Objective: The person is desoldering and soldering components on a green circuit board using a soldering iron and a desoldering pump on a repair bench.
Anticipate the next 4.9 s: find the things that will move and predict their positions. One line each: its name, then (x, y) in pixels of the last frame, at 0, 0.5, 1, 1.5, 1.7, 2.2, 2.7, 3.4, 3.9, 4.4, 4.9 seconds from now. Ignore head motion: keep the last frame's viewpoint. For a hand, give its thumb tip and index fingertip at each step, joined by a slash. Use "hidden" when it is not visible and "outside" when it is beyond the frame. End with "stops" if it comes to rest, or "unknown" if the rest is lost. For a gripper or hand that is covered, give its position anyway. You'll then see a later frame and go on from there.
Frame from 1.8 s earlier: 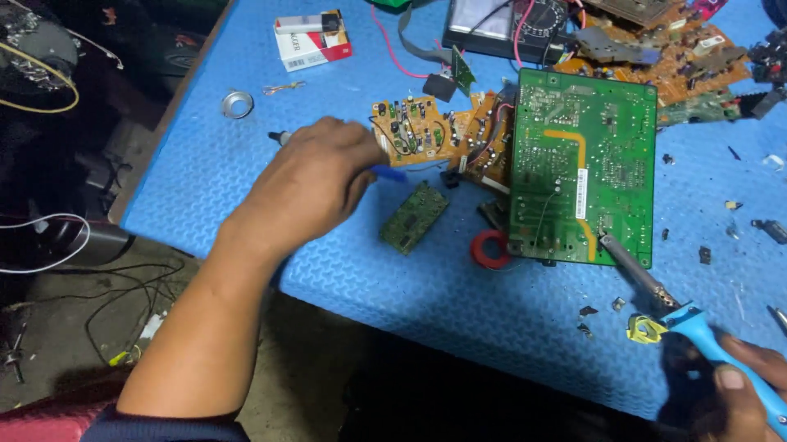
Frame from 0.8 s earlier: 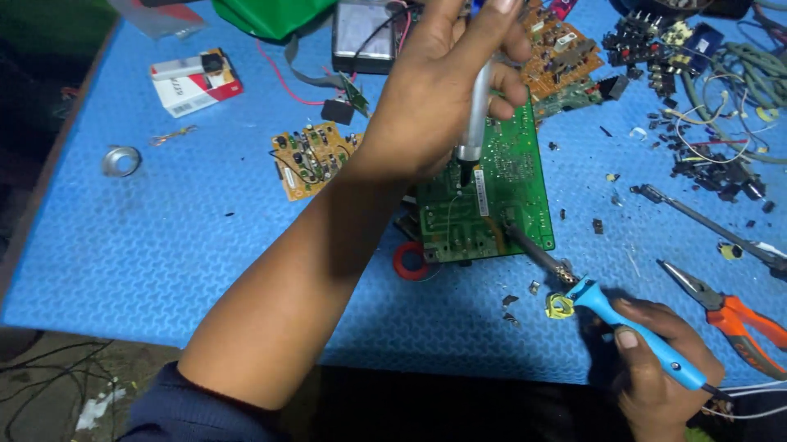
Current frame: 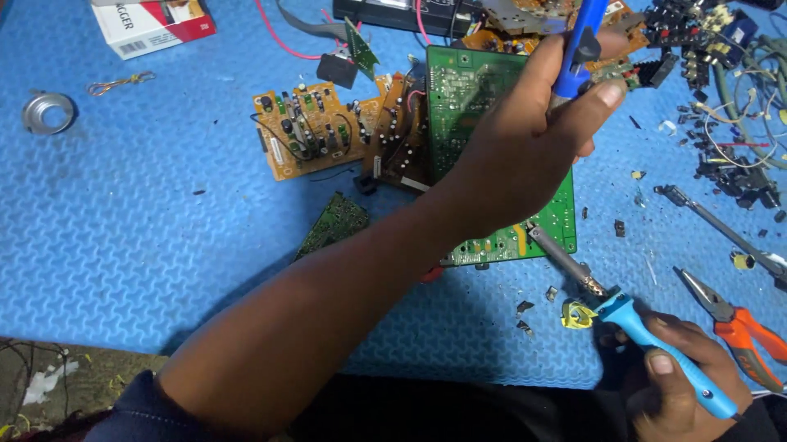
blue-handled soldering iron: (617, 309) (615, 308) (615, 307) (630, 310) (645, 305) (635, 299) (631, 297) (647, 279) (643, 277) stops
blue and silver desoldering pump: (561, 108) (574, 118) (595, 128) (587, 112) (552, 84) (546, 94) (543, 95) (544, 95) (543, 94) (547, 93) (505, 89)
left hand: (607, 93)/(626, 50) (620, 109)/(640, 68) (642, 133)/(665, 90) (641, 102)/(661, 58) (598, 64)/(616, 7) (588, 77)/(603, 26) (587, 79)/(601, 28) (589, 79)/(601, 27) (586, 79)/(601, 28) (584, 73)/(609, 31) outside/(521, 94)
right hand: (652, 351)/(658, 320) (649, 349)/(656, 318) (650, 351)/(655, 319) (675, 360)/(670, 324) (691, 354)/(674, 322) (684, 343)/(672, 312) (683, 340)/(668, 307) (699, 313)/(680, 283) (697, 310)/(680, 284) stops

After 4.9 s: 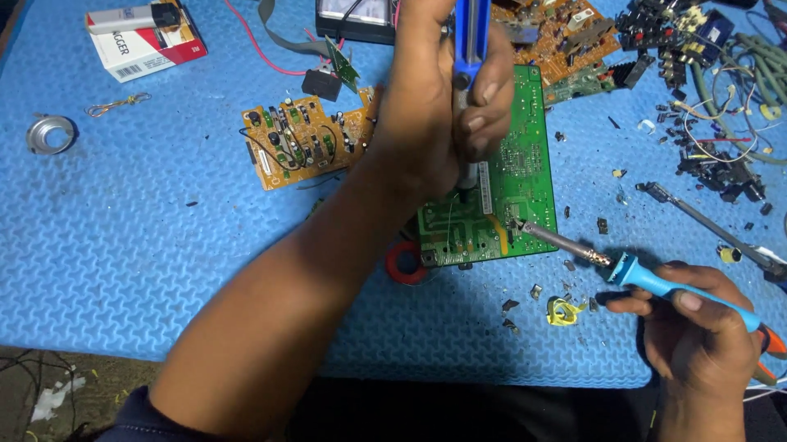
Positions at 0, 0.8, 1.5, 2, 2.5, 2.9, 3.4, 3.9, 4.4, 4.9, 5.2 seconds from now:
blue-handled soldering iron: (627, 271) (628, 271) (627, 271) (627, 272) (627, 270) (644, 268) (632, 270) stops
blue and silver desoldering pump: (465, 93) (463, 96) (520, 114) (529, 124) (565, 146) (499, 82) (501, 84) (503, 86) (508, 90) (515, 97) (515, 98)
left hand: outside/(480, 97) (452, 33)/(480, 58) (556, 96)/(563, 89) (572, 109)/(576, 102) (613, 139)/(605, 148) (528, 47)/(549, 29) (533, 55)/(550, 37) (537, 58)/(552, 42) (540, 68)/(558, 47) (548, 78)/(564, 56) (551, 82)/(567, 56)
right hand: (681, 301)/(666, 278) (683, 300)/(667, 280) (681, 301)/(667, 279) (682, 302)/(664, 279) (681, 302)/(669, 279) (700, 301)/(683, 274) (687, 303)/(669, 272) stops

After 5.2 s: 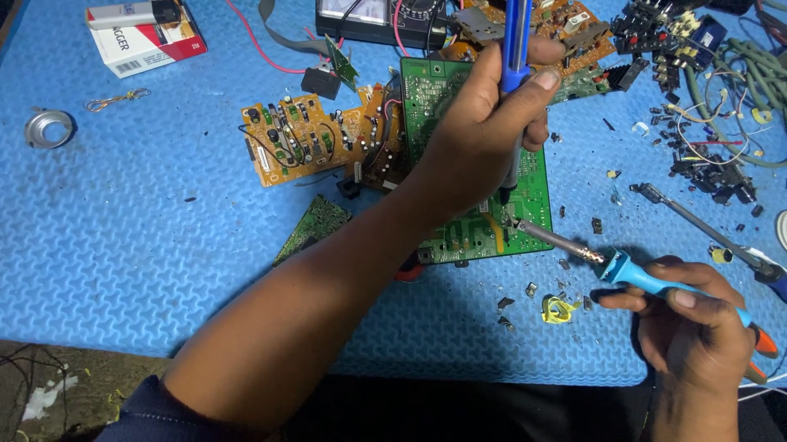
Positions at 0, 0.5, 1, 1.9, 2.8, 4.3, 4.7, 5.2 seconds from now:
blue and silver desoldering pump: (512, 98) (465, 103) (462, 102) (450, 95) (484, 78) (506, 113) (512, 116) (533, 130)
left hand: (546, 83)/(562, 57) outside/(481, 104) outside/(479, 64) (435, 4)/(463, 53) (501, 25)/(512, 15) (545, 91)/(550, 61) (549, 93)/(556, 70) (578, 119)/(593, 81)

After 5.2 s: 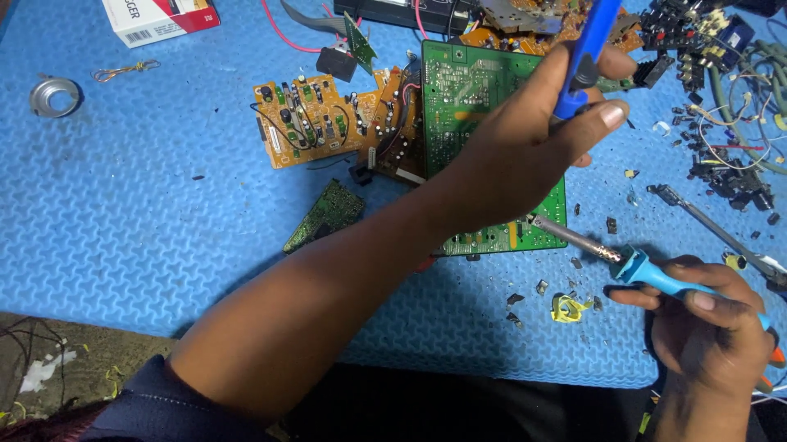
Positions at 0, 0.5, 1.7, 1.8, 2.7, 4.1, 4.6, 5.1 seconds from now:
blue-handled soldering iron: (637, 268) (643, 270) (638, 275) (637, 275) (644, 271) (640, 304) (628, 302) (626, 304)
blue and silver desoldering pump: (562, 123) (561, 110) (435, 43) (434, 44) (443, 44) (429, 36) stops
left hand: (613, 113)/(631, 73) (609, 89)/(625, 58) (469, 77)/(442, 16) (470, 79)/(449, 17) (473, 74)/(453, 27) (459, 87)/(438, 15) (461, 87)/(441, 13) (462, 87)/(445, 12)
right hand: (692, 302)/(676, 276) (703, 307)/(687, 275) (695, 317)/(673, 276) (696, 316)/(673, 277) (703, 314)/(682, 278) (697, 349)/(681, 315) (675, 348)/(673, 308) (682, 338)/(674, 312)

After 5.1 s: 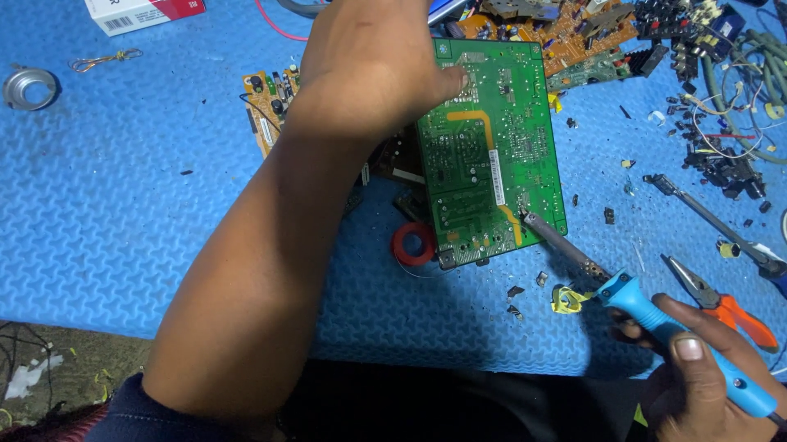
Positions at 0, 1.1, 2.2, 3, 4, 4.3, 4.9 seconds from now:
blue-handled soldering iron: (621, 292) (679, 290) (685, 280) (617, 227) stops
blue and silver desoldering pump: (423, 20) (404, 13) (370, 20) (359, 55) outside outside (288, 13)
large green circuit board: (489, 151) (492, 147) (497, 119) (482, 157) stops
left hand: (456, 74)/outside (461, 31)/(437, 32) (420, 52)/(416, 34) (398, 112)/(363, 112) (410, 25)/outside outside (361, 31)/outside
right hand: (677, 325)/(668, 299) (752, 343)/(734, 304) (760, 334)/(730, 296) (666, 262)/(652, 235) (667, 266)/(658, 238) (670, 265)/(661, 237) (674, 262)/(654, 230)

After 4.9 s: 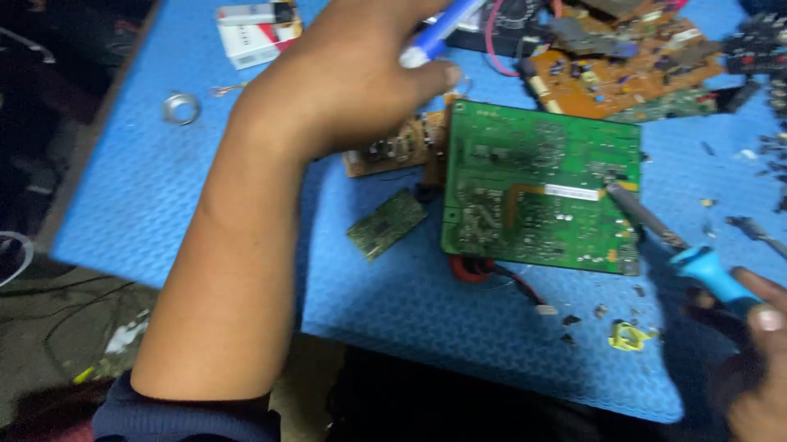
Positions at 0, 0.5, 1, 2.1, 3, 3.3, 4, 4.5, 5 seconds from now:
blue and silver desoldering pump: (400, 69) (348, 123) (276, 117) stops
red solder wire spool: (471, 265) (471, 265) (478, 267) (465, 270) (481, 179) (478, 201) hidden hidden hidden
left hand: (451, 76)/(463, 9) (373, 174)/(370, 111) (463, 299)/(478, 284) (446, 284)/(454, 281) (474, 195)/(478, 192) (486, 227)/(479, 213) (553, 142)/(544, 159) (573, 155)/(569, 136) (569, 156)/(568, 153)
right hand: (761, 313)/(739, 277) (755, 304)/(733, 270) (757, 309)/(739, 276) (756, 307)/(739, 279) (756, 305)/(741, 278) (752, 308)/(743, 280) (757, 313)/(747, 285) (765, 326)/(762, 289) (757, 326)/(754, 292)

